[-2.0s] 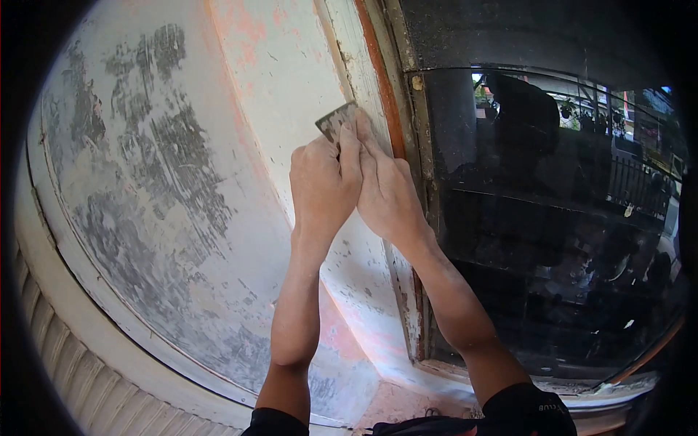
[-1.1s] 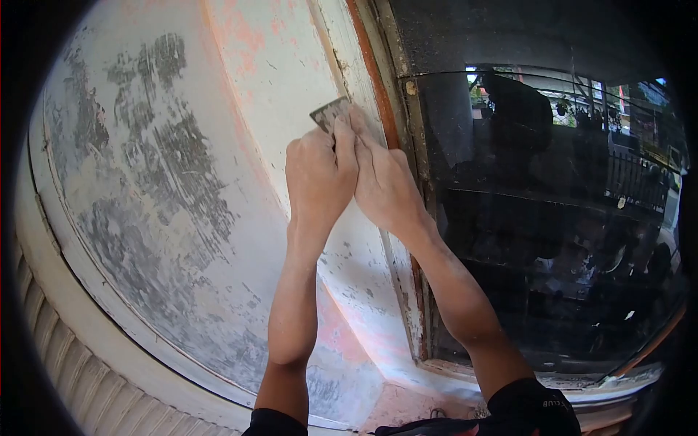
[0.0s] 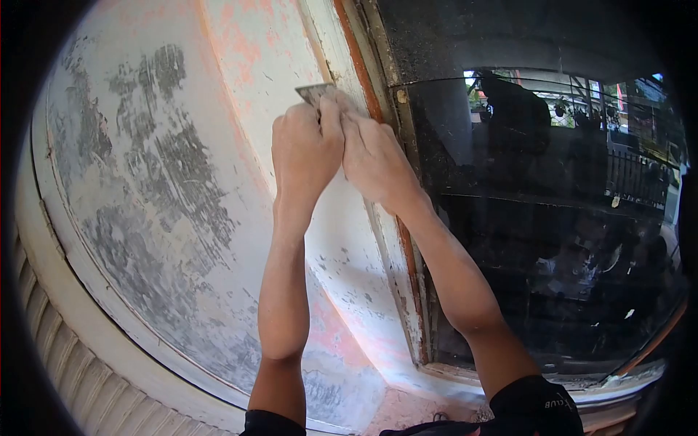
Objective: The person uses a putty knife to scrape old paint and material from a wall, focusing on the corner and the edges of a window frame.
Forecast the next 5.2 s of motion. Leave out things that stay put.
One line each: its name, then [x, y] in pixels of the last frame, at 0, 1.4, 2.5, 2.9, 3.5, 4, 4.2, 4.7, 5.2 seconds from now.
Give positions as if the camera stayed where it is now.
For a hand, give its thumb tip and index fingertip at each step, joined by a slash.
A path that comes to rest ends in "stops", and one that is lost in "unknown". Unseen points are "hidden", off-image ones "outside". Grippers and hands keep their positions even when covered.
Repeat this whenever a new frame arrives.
metal putty knife: [317, 97] [308, 53] [298, 53] [296, 52] [292, 21] [283, 20] [285, 5] [287, 15] [282, 6]
left hand: [329, 101]/[321, 131] [315, 53]/[312, 81] [309, 52]/[307, 76] [304, 53]/[304, 81] [305, 20]/[294, 44] [293, 22]/[291, 40] [291, 5]/[290, 26] [289, 13]/[294, 31] [285, 9]/[292, 25]
right hand: [342, 122]/[338, 131] [335, 89]/[334, 99] [330, 72]/[331, 88] [324, 63]/[323, 71] [322, 43]/[316, 60] [304, 36]/[302, 39] [314, 32]/[305, 46] [309, 38]/[307, 46] [301, 24]/[297, 34]

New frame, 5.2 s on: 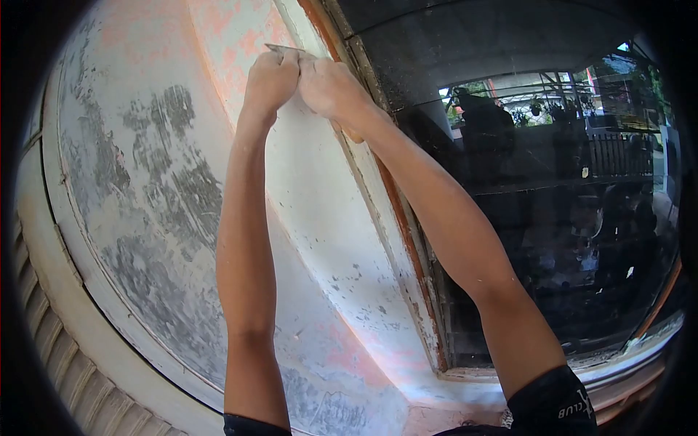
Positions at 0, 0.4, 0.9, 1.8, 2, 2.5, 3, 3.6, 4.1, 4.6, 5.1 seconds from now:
metal putty knife: [287, 52] [290, 59] [297, 61] [307, 70] [306, 63] [303, 67] [297, 53] [304, 72] [296, 56] [301, 52] [292, 50]
left hand: [290, 54]/[295, 68] [293, 60]/[301, 72] [301, 62]/[304, 77] [304, 68]/[300, 84] [304, 63]/[299, 80] [301, 68]/[296, 81] [295, 52]/[292, 73] [307, 73]/[302, 88] [292, 56]/[289, 72] [297, 46]/[294, 65] [289, 46]/[289, 62]
right hand: [306, 68]/[301, 77] [316, 80]/[310, 90] [311, 78]/[311, 84] [320, 96]/[310, 81] [321, 97]/[313, 86] [314, 87]/[304, 69] [308, 72]/[297, 59] [319, 96]/[313, 82] [308, 75]/[300, 59] [313, 73]/[302, 61] [303, 65]/[291, 50]

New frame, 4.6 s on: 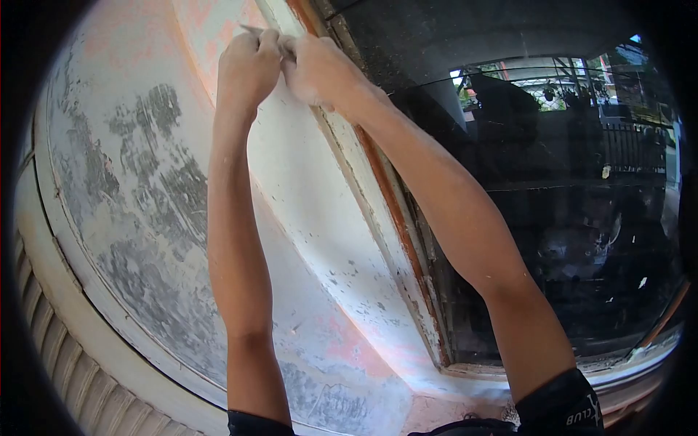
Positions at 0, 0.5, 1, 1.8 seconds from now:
metal putty knife: [275, 38] [266, 37] [257, 27] [270, 19]
left hand: [268, 33]/[270, 53] [260, 34]/[264, 51] [253, 22]/[256, 38] [258, 12]/[260, 27]
right hand: [289, 60]/[279, 48] [278, 53]/[266, 38] [273, 47]/[258, 33] [281, 38]/[281, 37]

